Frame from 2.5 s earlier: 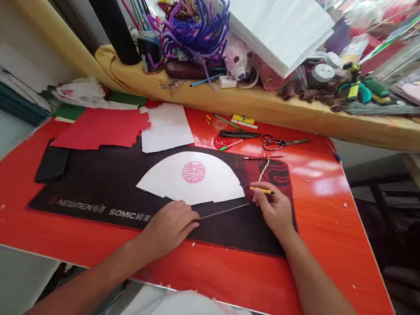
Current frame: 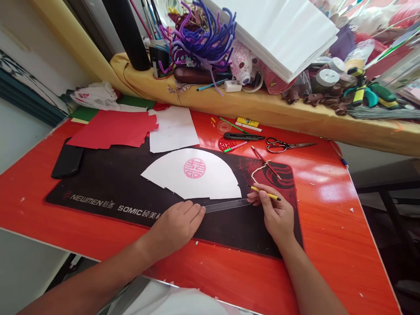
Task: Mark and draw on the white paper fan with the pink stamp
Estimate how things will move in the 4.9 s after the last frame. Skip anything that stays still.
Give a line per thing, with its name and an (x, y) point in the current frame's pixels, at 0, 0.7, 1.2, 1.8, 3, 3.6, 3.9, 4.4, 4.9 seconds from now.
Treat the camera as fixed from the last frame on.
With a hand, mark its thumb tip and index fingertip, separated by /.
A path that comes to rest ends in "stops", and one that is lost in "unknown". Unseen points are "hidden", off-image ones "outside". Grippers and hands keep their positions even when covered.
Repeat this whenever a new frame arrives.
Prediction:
clear plastic ruler: (222, 207) (228, 195) (227, 194) (226, 193) (227, 198) (224, 203) (224, 203) (226, 202) (222, 206)
yellow pen: (265, 192) (276, 190) (272, 189) stops
left hand: (194, 213)/(205, 212) (206, 202)/(218, 198) (211, 207)/(219, 200) (211, 209)/(218, 199) (212, 199)/(215, 187) (207, 203)/(211, 205) (208, 202)/(211, 203) (208, 202)/(213, 199) (218, 193)/(212, 199)
right hand: (261, 191)/(254, 186) (275, 185)/(266, 183) (269, 184)/(261, 182) (271, 185)/(260, 183) (271, 187)/(260, 184) (273, 186)/(261, 183) (272, 186)/(261, 183) stops

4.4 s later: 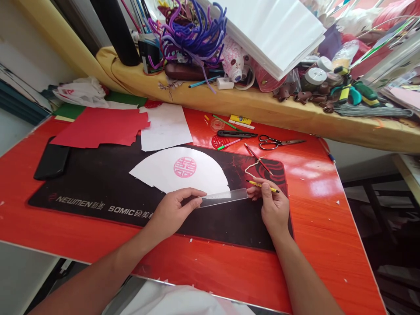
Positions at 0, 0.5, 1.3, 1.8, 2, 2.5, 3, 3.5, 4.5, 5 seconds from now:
clear plastic ruler: (219, 199) (215, 203) (215, 234) (213, 234) (202, 225) (207, 218) (217, 199) (218, 194) (216, 198) (216, 192)
yellow pen: (264, 187) (263, 187) (255, 195) (251, 196) (256, 192) (251, 190) (263, 186) (263, 190) (250, 191) (251, 190)
left hand: (202, 199)/(206, 196) (210, 190)/(204, 196) (203, 273)/(199, 247) (193, 245)/(193, 246) (200, 225)/(192, 238) (207, 216)/(199, 231) (195, 198)/(197, 201) (195, 192)/(198, 196) (194, 203)/(197, 201) (193, 198)/(196, 196)
right hand: (263, 182)/(253, 180) (261, 182)/(252, 180) (253, 192)/(243, 189) (247, 193)/(238, 190) (256, 188)/(245, 186) (247, 188)/(238, 184) (251, 185)/(251, 181) (253, 188)/(252, 181) (241, 193)/(237, 185) (243, 191)/(240, 184)

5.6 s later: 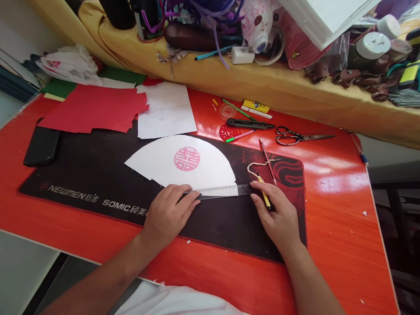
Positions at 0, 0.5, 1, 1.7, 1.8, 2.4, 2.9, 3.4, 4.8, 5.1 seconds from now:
clear plastic ruler: (220, 192) (220, 192) (220, 191) (220, 191) (220, 191) (221, 190) (215, 191) (213, 192) stops
yellow pen: (264, 193) (264, 193) (264, 193) (264, 193) (263, 193) (277, 189) (240, 183) (225, 180) (215, 182) (220, 182)
right hand: (254, 194)/(251, 185) (253, 194)/(251, 184) (253, 194)/(250, 184) (253, 194)/(251, 184) (254, 194)/(251, 184) (278, 184)/(263, 181) (239, 173)/(227, 185) (220, 172)/(213, 183) (207, 176)/(205, 187) (211, 177)/(210, 187)

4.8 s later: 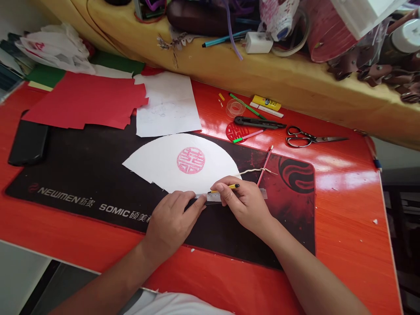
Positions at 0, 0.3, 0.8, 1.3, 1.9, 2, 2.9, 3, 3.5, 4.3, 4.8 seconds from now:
clear plastic ruler: (217, 198) (216, 198) (225, 197) (227, 196) (227, 201) (227, 195) (209, 233) (207, 234) (212, 239) stops
yellow pen: (224, 189) (229, 189) (256, 188) (264, 188) (281, 201) (284, 203) (267, 221) (267, 220) (254, 218) (274, 210) (276, 208)
left hand: (200, 202)/(204, 196) (201, 202)/(204, 197) (201, 201)/(205, 196) (200, 202)/(205, 197) (193, 205)/(205, 199) (190, 206)/(205, 199) (174, 223)/(190, 219) (174, 224)/(189, 219) (183, 224)/(190, 219) (191, 230)/(187, 226) (190, 230)/(186, 227)
right hand: (216, 183)/(212, 194) (220, 184)/(217, 194) (250, 182)/(245, 192) (259, 182)/(252, 190) (283, 193)/(267, 196) (288, 196)/(269, 198) (274, 215)/(256, 214) (274, 214)/(256, 212) (258, 213)/(244, 210) (280, 206)/(266, 200) (284, 204)/(269, 199)

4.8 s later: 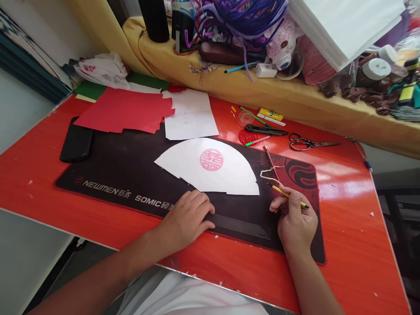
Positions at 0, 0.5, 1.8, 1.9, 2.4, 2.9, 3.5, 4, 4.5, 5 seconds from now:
yellow pen: (287, 196) (288, 197) (264, 197) (264, 196) (280, 193) (280, 193) (279, 193) (279, 193) (273, 193) (276, 192)
left hand: (213, 219)/(210, 215) (212, 217)/(210, 217) (212, 221)/(211, 218) (213, 221)/(215, 215) (213, 221)/(213, 218) (213, 221)/(214, 218) (214, 221)/(215, 217) (217, 227)/(216, 216) stops
right hand: (294, 191)/(280, 190) (293, 192)/(278, 190) (272, 191)/(254, 193) (272, 191)/(255, 193) (292, 186)/(274, 188) (291, 186)/(273, 188) (289, 186)/(271, 188) (290, 187)/(272, 188) (281, 188)/(265, 189) (286, 187)/(269, 188)

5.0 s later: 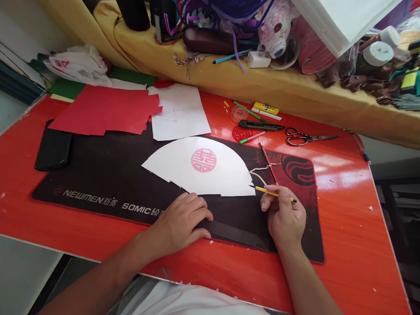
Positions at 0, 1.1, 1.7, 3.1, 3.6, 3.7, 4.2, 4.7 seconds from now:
clear plastic ruler: (233, 234) (234, 236) (187, 204) (196, 203) (199, 197) (196, 197) (200, 188) (199, 188)
yellow pen: (273, 193) (283, 193) (282, 193) (336, 202) (323, 210) (321, 211) (292, 212) (257, 200)
left hand: (211, 230)/(209, 221) (210, 225)/(208, 223) (153, 191)/(151, 196) (180, 190)/(180, 190) (174, 182)/(183, 182) (171, 180)/(181, 183) (170, 182)/(181, 182) (169, 178)/(183, 178)
right hand: (283, 188)/(265, 189) (297, 185)/(276, 187) (297, 187)/(276, 187) (366, 198)/(333, 196) (351, 205)/(320, 204) (349, 207)/(320, 206) (315, 206)/(288, 205) (270, 197)/(247, 197)

